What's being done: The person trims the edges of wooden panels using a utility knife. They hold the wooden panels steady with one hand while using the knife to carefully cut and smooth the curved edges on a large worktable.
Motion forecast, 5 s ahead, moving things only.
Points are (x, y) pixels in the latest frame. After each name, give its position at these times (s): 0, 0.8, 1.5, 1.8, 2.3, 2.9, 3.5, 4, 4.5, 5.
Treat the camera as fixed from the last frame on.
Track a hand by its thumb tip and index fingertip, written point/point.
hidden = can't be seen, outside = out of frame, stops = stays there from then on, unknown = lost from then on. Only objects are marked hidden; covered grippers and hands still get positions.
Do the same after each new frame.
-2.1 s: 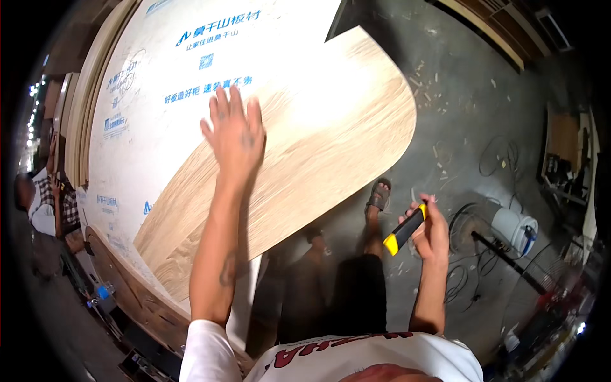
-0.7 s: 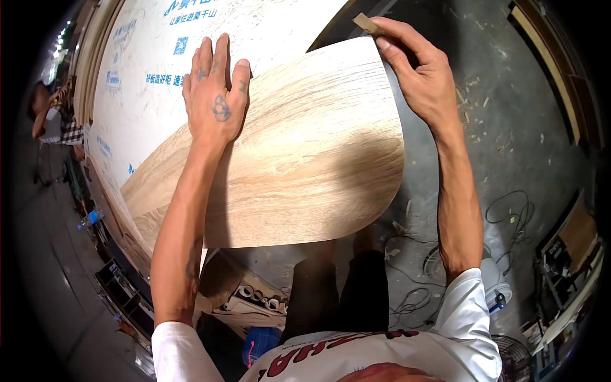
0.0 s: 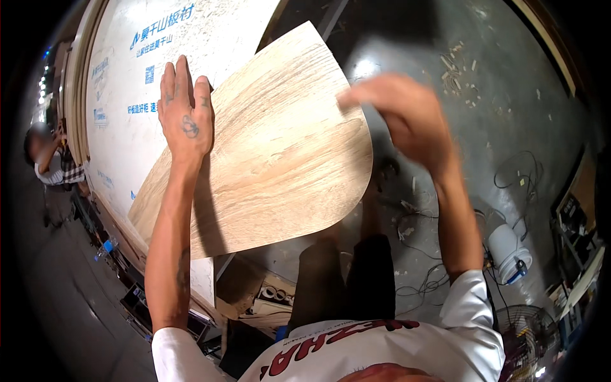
yellow and black utility knife: hidden hidden (324, 238) (356, 186) (436, 35) (368, 215) (326, 289) (393, 310) (456, 246) (412, 146)
light wood panel with a rounded corner: (256, 158) (261, 156) (252, 159) (257, 163) (255, 163) (252, 162) (235, 166) (216, 156) (206, 188) (206, 181)
small piece of sandpaper: (345, 100) (402, 113) (301, 216) (379, 200) (301, 23) (379, 148) hidden hidden hidden hidden
left hand: (205, 80)/(183, 60) (214, 63)/(193, 44) (209, 67)/(191, 46) (205, 75)/(185, 54) unknown
right hand: (385, 106)/(346, 98) (404, 144)/(397, 123) (305, 225)/(300, 217) (351, 216)/(349, 199) (331, 32)/(310, 18) (396, 167)/(366, 144) (332, 286)/(334, 269) (413, 306)/(409, 301) (477, 218)/(469, 216) (378, 116)/(381, 115)

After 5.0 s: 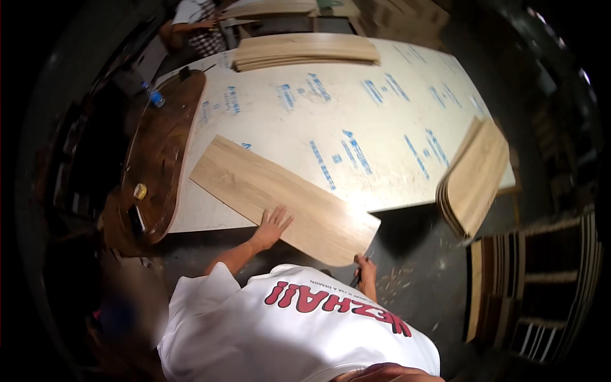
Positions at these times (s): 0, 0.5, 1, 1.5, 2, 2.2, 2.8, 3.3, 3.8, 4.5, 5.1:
yellow and black utility knife: (358, 274) (390, 245) (394, 227) (388, 230) (384, 229) (385, 230) (381, 231) (383, 230) (380, 230) (383, 234) (428, 216)
light wood panel with a rounded corner: (284, 202) (282, 175) (286, 162) (288, 161) (287, 162) (290, 164) (288, 164) (287, 165) (285, 163) (281, 161) (319, 162)
left hand: (275, 234)/(291, 217) (291, 191)/(290, 186) (332, 168)/(328, 164) (334, 172)/(330, 166) (327, 173)/(327, 169) (326, 173)/(327, 170) (324, 174)/(329, 168) (322, 175)/(330, 167) (326, 178)/(329, 170) (251, 165)/(264, 165) (285, 172)/(289, 165)
right hand: (359, 256)/(358, 257) (394, 221)/(393, 222) (403, 198)/(400, 206) (399, 207)/(399, 206) (398, 209)/(398, 206) (398, 210)/(399, 207) (396, 209)/(397, 206) (396, 209)/(396, 207) (395, 208)/(394, 206) (397, 211)/(400, 210) (443, 187)/(435, 189)

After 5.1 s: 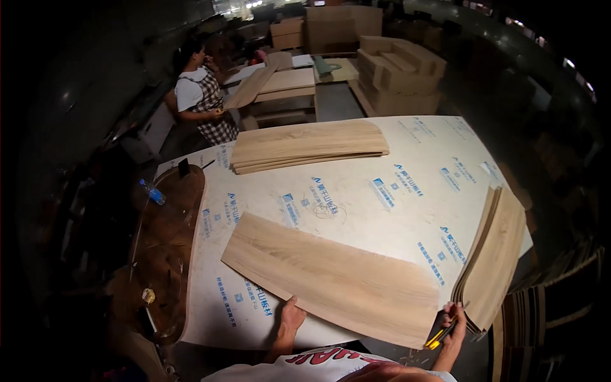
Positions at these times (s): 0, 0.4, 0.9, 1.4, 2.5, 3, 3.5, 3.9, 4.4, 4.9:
yellow and black utility knife: (441, 333) (412, 298) (419, 279) (410, 294) (458, 304) (416, 353) outside outside outside outside
light wood panel with a rounded corner: (329, 277) (312, 203) (305, 118) (307, 136) stops
light wood panel with a rounded corner: (496, 254) (496, 254) (496, 254) (496, 254) (496, 249) (489, 275) (475, 329) (419, 331) (329, 306) (315, 302)
left hand: (294, 295)/(298, 285) (292, 212)/(293, 206) (284, 122)/(289, 120) (340, 263)/(343, 266) (280, 362)/(285, 358) (388, 321)/(387, 321) (451, 314)/(450, 316) (384, 334)/(387, 333) (296, 298)/(299, 300) (318, 299)/(312, 286)
right hand: (459, 302)/(451, 305) (420, 276)/(416, 278) (420, 257)/(415, 260) (411, 271)/(407, 274) (478, 300)/(474, 300) (439, 341)/(434, 341) outside outside outside/(352, 381) outside

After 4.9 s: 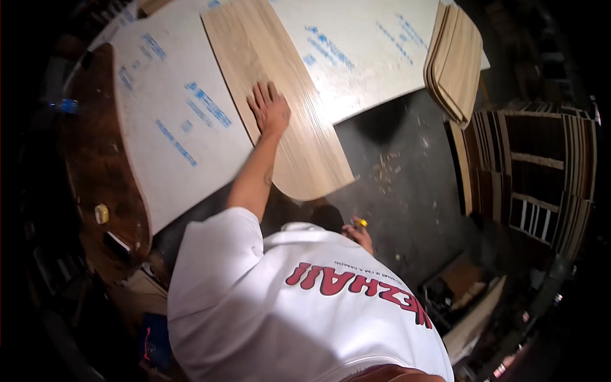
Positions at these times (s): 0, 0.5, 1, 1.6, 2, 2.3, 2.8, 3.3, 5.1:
yellow and black utility knife: (359, 225) (370, 196) (366, 193) (365, 195) (363, 199) (347, 208) (345, 198) (361, 191) (297, 247)
light wood panel with a rounded corner: (277, 100) (290, 118) (288, 124) (289, 125) (290, 125) (291, 125) (267, 101) (292, 77) (236, 131)
right hand: (351, 228)/(352, 219) (371, 198)/(373, 194) (369, 195)/(368, 197) (370, 200)/(369, 199) (368, 205)/(366, 202) (351, 218)/(352, 211) (349, 184)/(352, 176) (350, 182)/(351, 182) (296, 238)/(304, 240)

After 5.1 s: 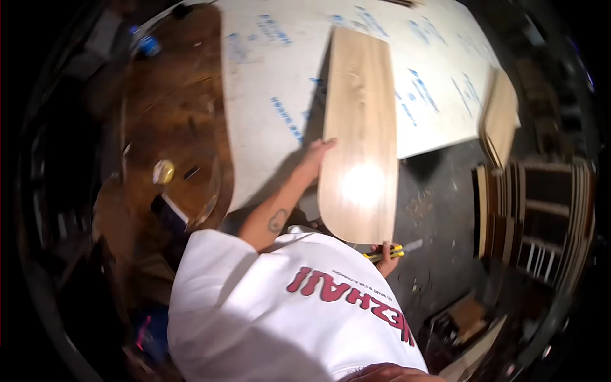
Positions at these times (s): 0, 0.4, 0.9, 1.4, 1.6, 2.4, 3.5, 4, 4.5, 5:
yellow and black utility knife: (386, 253) (397, 237) (420, 222) (414, 226) (412, 228) (401, 235) (380, 230) (390, 228) (399, 231) (387, 239)
light wood panel with a rounded corner: (361, 134) (340, 124) (379, 105) (378, 104) (372, 102) (363, 113) (329, 131) (336, 127) (337, 121) (332, 125)
left hand: (339, 139)/(343, 142) (316, 182)/(315, 194) (318, 226)/(322, 241) (319, 225)/(329, 238) (317, 227)/(327, 237) (314, 217)/(322, 225) (306, 185)/(301, 191) (317, 189)/(312, 191) (326, 196)/(323, 200) (319, 196)/(321, 198)
right hand: (389, 245)/(393, 247) (394, 226)/(394, 227) (409, 224)/(406, 228) (400, 227)/(400, 235) (398, 224)/(397, 234) (387, 230)/(387, 233) (375, 222)/(375, 222) (380, 224)/(381, 225) (387, 228)/(386, 230) (380, 229)/(382, 227)

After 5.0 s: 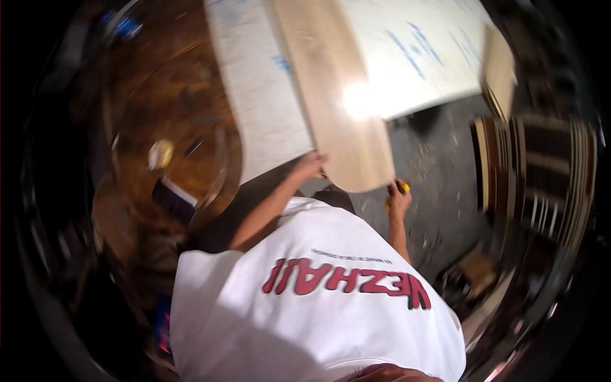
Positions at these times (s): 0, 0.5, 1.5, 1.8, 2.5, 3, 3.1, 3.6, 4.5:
yellow and black utility knife: (399, 192) (379, 196) (380, 184) (407, 177) (404, 167) (407, 173) (408, 173) (412, 174) (433, 162)
light wood panel with a rounded corner: (332, 86) (329, 101) (391, 81) (403, 80) (411, 98) stops
left hand: (329, 156)/(331, 158) (315, 155)/(314, 152) (438, 136)/(430, 125) (430, 104)/(430, 95) (427, 99)/(430, 85) stops
right hand: (391, 183)/(393, 181) (381, 184)/(380, 179) (390, 177)/(388, 174) (419, 171)/(412, 168) (394, 170)/(409, 169) (398, 175)/(412, 174) (400, 176)/(413, 175) (407, 177)/(417, 174) (430, 166)/(438, 161)

